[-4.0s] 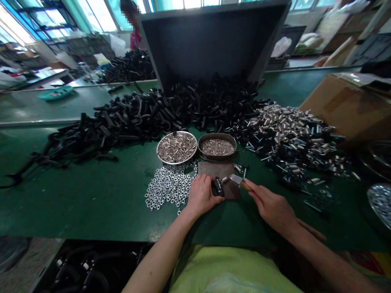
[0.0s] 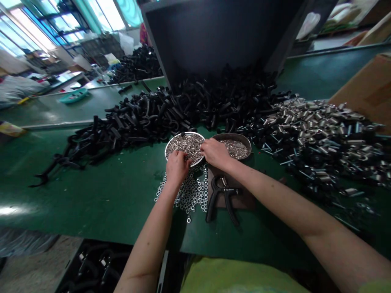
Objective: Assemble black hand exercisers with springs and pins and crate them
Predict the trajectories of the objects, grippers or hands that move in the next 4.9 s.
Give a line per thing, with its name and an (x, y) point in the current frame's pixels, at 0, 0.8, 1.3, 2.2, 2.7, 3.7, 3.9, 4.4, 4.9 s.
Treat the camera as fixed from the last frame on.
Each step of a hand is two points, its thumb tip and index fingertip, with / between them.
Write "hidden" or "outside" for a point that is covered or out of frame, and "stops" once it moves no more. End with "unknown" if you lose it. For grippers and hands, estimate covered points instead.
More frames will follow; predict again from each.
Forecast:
wooden-handled hammer: (322, 233) (322, 233) (322, 233) (328, 228) (280, 216) (274, 194) stops
black exerciser handle with spring and knob: (230, 203) (230, 203) (230, 204) (231, 204) (230, 204) (215, 196) (216, 199) (218, 196) (218, 196)
black hook-shaped exerciser handle: (213, 199) (213, 199) (213, 197) (216, 182) (215, 184) (233, 201) (232, 203) stops
left hand: (189, 159)/(186, 156) (202, 167)/(202, 164) (214, 184)/(211, 186) (226, 193)/(222, 195) (220, 199)/(222, 189) (233, 207)/(231, 197) (241, 220)/(233, 200) (220, 153)/(221, 152) (220, 150)/(220, 149)
right hand: (202, 152)/(203, 154) (199, 151)/(198, 150) (224, 172)/(221, 171) (292, 204)/(294, 201) (249, 191)/(239, 181) (251, 164)/(247, 160) (238, 152)/(238, 154) (237, 147)/(233, 148) (239, 177)/(238, 179)

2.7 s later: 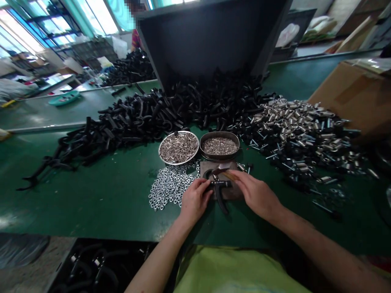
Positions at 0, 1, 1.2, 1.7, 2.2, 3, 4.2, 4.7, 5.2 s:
wooden-handled hammer: (260, 198) (258, 183) (258, 180) (258, 180) (258, 180) (258, 180) (263, 191) (260, 190) (263, 199)
black exerciser handle with spring and knob: (221, 195) (206, 189) (207, 191) (209, 188) (209, 188) (209, 188) (212, 184) stops
black hook-shaped exerciser handle: (206, 177) (223, 192) (222, 194) stops
left hand: (210, 190)/(212, 182) (221, 196)/(221, 188) (228, 206)/(222, 190) (211, 149)/(212, 148) (211, 147)/(211, 146) (218, 161)/(216, 163) (221, 184)/(220, 184) (221, 184)/(217, 179) (213, 193)/(211, 191)
right hand: (236, 180)/(227, 173) (238, 157)/(235, 154) (227, 148)/(227, 149) (226, 143)/(223, 144) (228, 169)/(227, 172) (225, 173)/(223, 173) (250, 183)/(241, 174) (250, 183)/(242, 174) (253, 196)/(241, 179)

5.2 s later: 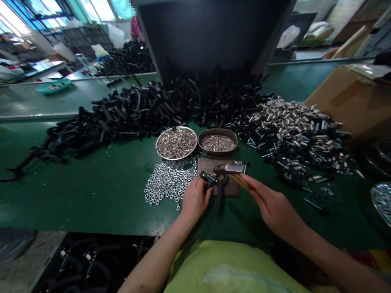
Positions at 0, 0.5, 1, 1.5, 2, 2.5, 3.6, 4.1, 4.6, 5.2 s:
wooden-handled hammer: (260, 195) (253, 185) (296, 204) (306, 211) stops
black exerciser handle with spring and knob: (207, 181) (207, 181) (136, 180) (104, 206) stops
black hook-shaped exerciser handle: (220, 193) (221, 191) (151, 184) (135, 192) (119, 201) stops
black plastic exerciser handle: hidden hidden hidden hidden (226, 103) (199, 178) (197, 198) (208, 200) (218, 206) (225, 213)
silver coil spring: hidden hidden hidden hidden hidden hidden (226, 191) (226, 187) (226, 190) (237, 192)
left hand: (210, 189)/(208, 188) (208, 189)/(207, 187) (142, 181)/(139, 183) (136, 180)/(133, 178) (196, 165)/(196, 164) (203, 170)/(203, 169) (213, 192)/(208, 188) (220, 197)/(218, 196) (234, 201)/(227, 197) (242, 207)/(233, 208)
right hand: (249, 192)/(238, 176) (247, 180)/(237, 168) (281, 200)/(280, 186) (232, 131)/(229, 127) (221, 107)/(220, 104) (235, 172)/(228, 167) (221, 194)/(220, 190) (223, 189)/(221, 184) (226, 191)/(221, 189) (249, 187)/(245, 183)

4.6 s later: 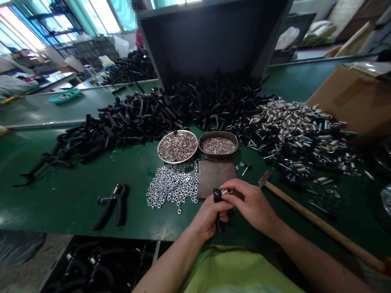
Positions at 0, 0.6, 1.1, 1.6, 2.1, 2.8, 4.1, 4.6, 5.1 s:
black plastic exerciser handle: (219, 209) (225, 216) (220, 210) (219, 209) (213, 207) (211, 203) (200, 207) (202, 205) (201, 200)
silver coil spring: (226, 192) (240, 194) (232, 188) (229, 188) (219, 185) (215, 182) (204, 184) (198, 181) (200, 178)
adjusting screw with black knob: (246, 170) (246, 170) (246, 170) (246, 170) (246, 170) (246, 170) (246, 169) (226, 186) (215, 193)
left hand: (235, 204)/(228, 199) (242, 210)/(234, 211) (234, 200)/(230, 201) (231, 200)/(231, 198) (224, 195)/(225, 195) (208, 180)/(219, 194) (201, 188)/(208, 196) (202, 186)/(204, 192) unknown
right hand: (226, 193)/(220, 191) (250, 189)/(246, 186) (314, 187)/(309, 186) (314, 181)/(313, 184) (235, 168)/(235, 168) (223, 185)/(219, 186) (247, 169)/(239, 168) (229, 187)/(223, 183) (211, 194)/(208, 192)

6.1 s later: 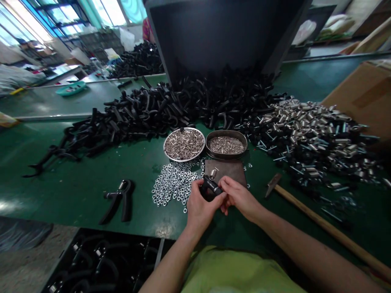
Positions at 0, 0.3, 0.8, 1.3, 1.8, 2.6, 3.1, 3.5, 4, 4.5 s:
wooden-handled hammer: (318, 220) (318, 220) (318, 220) (318, 220) (318, 220) (318, 220) (318, 220) (318, 220) (318, 220) (302, 211)
black plastic exerciser handle: (208, 190) (213, 193) (218, 193) (218, 195) (220, 193) (210, 194) (215, 198) (207, 174) (212, 182) (212, 181)
silver coil spring: (213, 173) (217, 180) (220, 180) (222, 180) stops
adjusting screw with black knob: (218, 190) (218, 197) (222, 198) (223, 199) (225, 197) (204, 178) (210, 184) (213, 186) (216, 187) (217, 187)
left hand: (223, 195)/(205, 182) (222, 201)/(212, 186) (224, 204)/(218, 187) (224, 203)/(219, 185) (227, 201)/(219, 182) (201, 174)/(209, 179) (207, 180)/(215, 179) (213, 178)/(209, 167) (219, 190)/(213, 174) (218, 190)/(212, 175)
right hand: (219, 180)/(219, 187) (219, 166)/(214, 167) (221, 179)/(221, 181) (220, 183)/(220, 185) (227, 152)/(226, 150) (231, 167)/(231, 163) (224, 183)/(226, 186) (216, 170)/(215, 172) (232, 170)/(226, 171) (295, 194)/(290, 191)

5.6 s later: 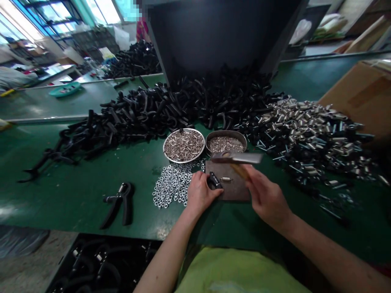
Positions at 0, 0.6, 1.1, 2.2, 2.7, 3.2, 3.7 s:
wooden-handled hammer: (260, 191) (277, 200) (313, 219) stops
black plastic exerciser handle: (213, 181) (213, 182) (209, 194) (228, 198) (223, 195) (231, 189) (229, 192)
silver coil spring: (225, 179) (225, 179) (225, 179) (241, 187) (236, 181) hidden hidden
adjusting screw with black knob: (218, 186) (219, 187) (196, 181) (234, 208) (230, 205) (239, 181) (238, 182)
left hand: (220, 190)/(210, 177) (221, 190)/(211, 179) (194, 176)/(214, 181) (238, 214)/(224, 191) (235, 211)/(220, 191) (176, 143)/(178, 140) (148, 136)/(150, 136)
right hand: (244, 181)/(233, 164) (252, 184)/(246, 171) (234, 184)/(230, 176) (232, 187)/(239, 186) (226, 181)/(232, 178) (227, 177)/(224, 176) (227, 179)/(225, 180)

